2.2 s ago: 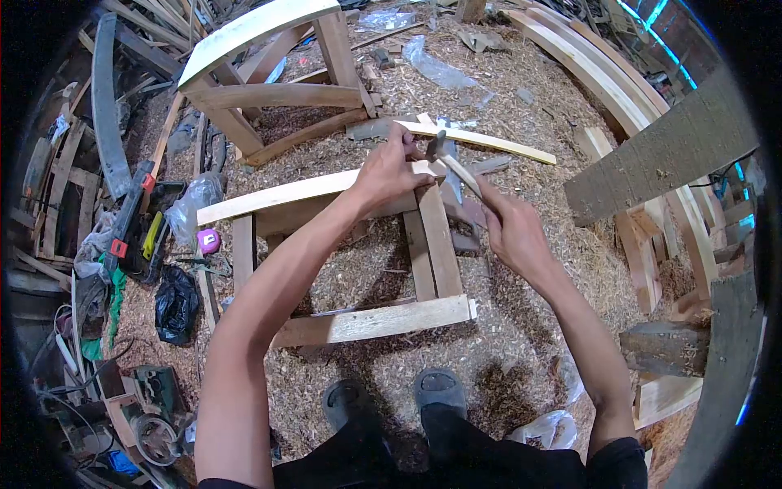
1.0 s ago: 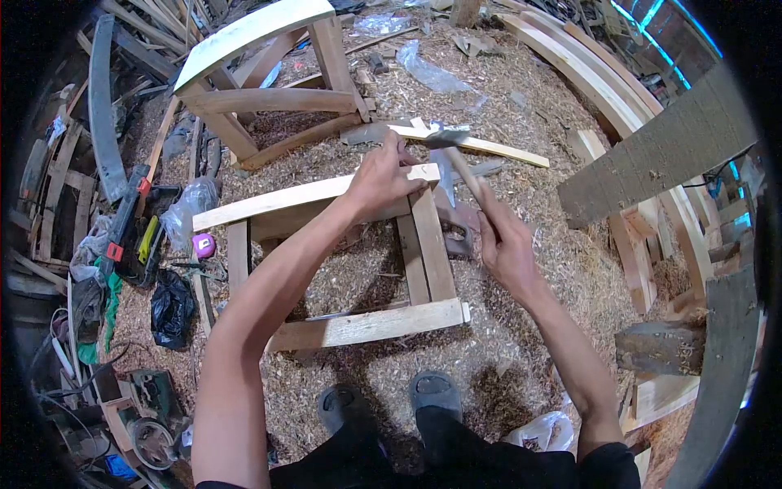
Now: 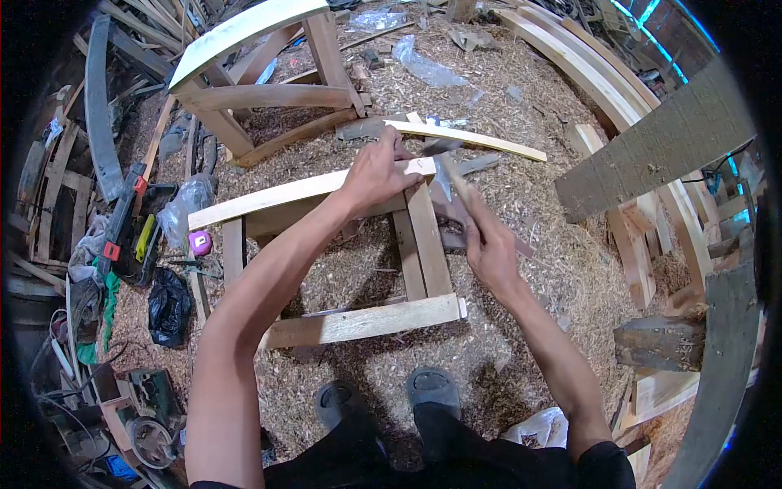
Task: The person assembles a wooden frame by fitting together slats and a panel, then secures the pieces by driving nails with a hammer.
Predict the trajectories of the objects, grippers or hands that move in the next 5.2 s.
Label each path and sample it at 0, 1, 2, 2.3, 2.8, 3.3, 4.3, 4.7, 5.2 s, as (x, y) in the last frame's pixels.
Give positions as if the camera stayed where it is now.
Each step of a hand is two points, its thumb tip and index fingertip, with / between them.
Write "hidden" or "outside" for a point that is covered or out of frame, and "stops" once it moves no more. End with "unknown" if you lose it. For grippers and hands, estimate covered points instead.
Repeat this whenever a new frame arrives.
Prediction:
wooden-handled hammer: (464, 192) (456, 192) (468, 202) (461, 193) (459, 189) (464, 182) (475, 177) (469, 186) (465, 181)
left hand: (418, 178)/(397, 146) (417, 178)/(396, 153) (408, 179)/(384, 165) stops
right hand: (471, 224)/(470, 187) (465, 229)/(462, 191) (481, 223)/(484, 207) (471, 205)/(471, 190) (475, 199)/(472, 186) (473, 202)/(476, 195) (474, 200)/(485, 202) (462, 203)/(472, 209) (464, 199)/(473, 201)

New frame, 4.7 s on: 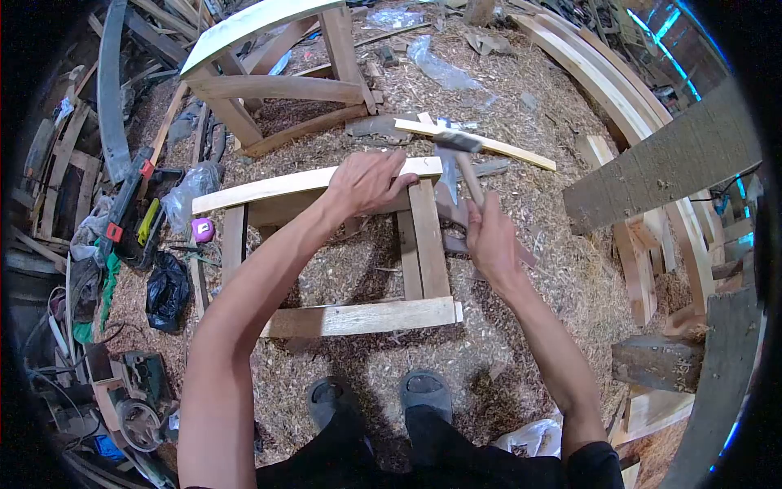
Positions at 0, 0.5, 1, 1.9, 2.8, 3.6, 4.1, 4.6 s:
wooden-handled hammer: (475, 189) (472, 184) (463, 191) (462, 196) (454, 131) (456, 125) (464, 183) (463, 182)
right hand: (467, 206)/(476, 213) (470, 202)/(478, 205) (464, 207)/(473, 205) (462, 209)/(470, 208) (457, 133)/(461, 131) (472, 153)/(458, 129) (479, 207)/(470, 171) (480, 204)/(471, 169)

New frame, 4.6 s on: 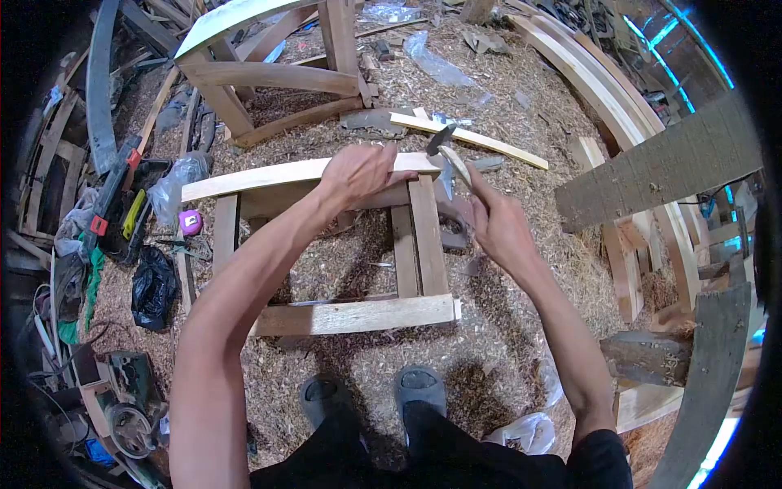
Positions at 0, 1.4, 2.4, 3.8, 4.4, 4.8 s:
wooden-handled hammer: (467, 178) (463, 207) (459, 154) (425, 115) (437, 113) (450, 96)
pale curved wooden slat: (310, 169) (311, 167) (310, 171) (315, 148) (306, 112) (296, 137)
left hand: (413, 173)/(380, 158) (409, 171)/(378, 159) (429, 170)/(428, 149) (416, 151)/(410, 140) (426, 139)/(414, 133) (417, 122)/(415, 107)
right hand: (483, 201)/(475, 166) (474, 220)/(452, 192) (439, 159)/(450, 151) (424, 128)/(435, 122) (439, 131)/(441, 125) (439, 110)/(448, 104)

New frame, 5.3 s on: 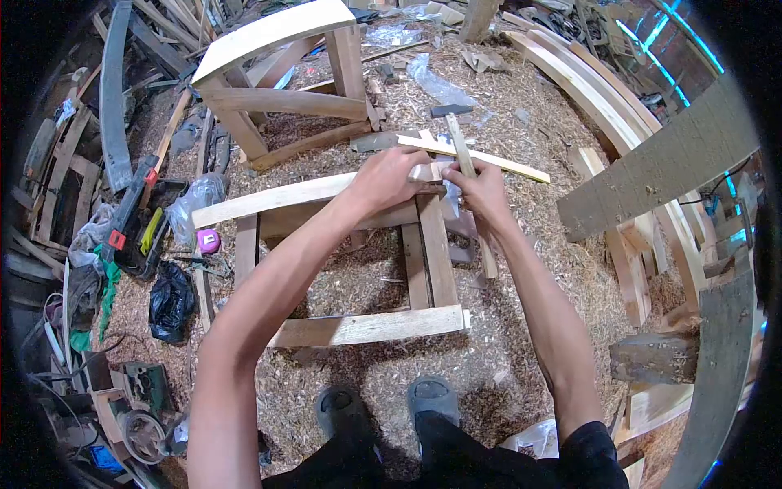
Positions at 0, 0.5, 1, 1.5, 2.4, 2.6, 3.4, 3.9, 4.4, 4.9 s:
wooden-handled hammer: (469, 175) (471, 180) (466, 181) (461, 169) (400, 83) (403, 86) (415, 82) (414, 130) (421, 120) (421, 101)
pale curved wooden slat: (318, 189) (326, 192) (325, 193) (319, 193) (263, 116) (261, 119) (262, 133) (264, 129) (262, 134) (262, 136)
left hand: (422, 184)/(425, 163) (381, 198)/(378, 172) (373, 198)/(371, 178) (352, 207)/(355, 179) (295, 119)/(296, 95) (298, 119)/(293, 99) (335, 96)/(314, 102) (318, 84)/(311, 98) (319, 85)/(309, 101) (323, 91)/(312, 102)
right hand: (445, 174)/(451, 175) (452, 178)/(458, 176) (443, 178)/(450, 180) (439, 173)/(445, 175) (379, 78)/(384, 80) (380, 83)/(384, 82) (416, 92)/(419, 80) (422, 158)/(410, 124) (436, 144)/(429, 106) (399, 88)/(412, 92)

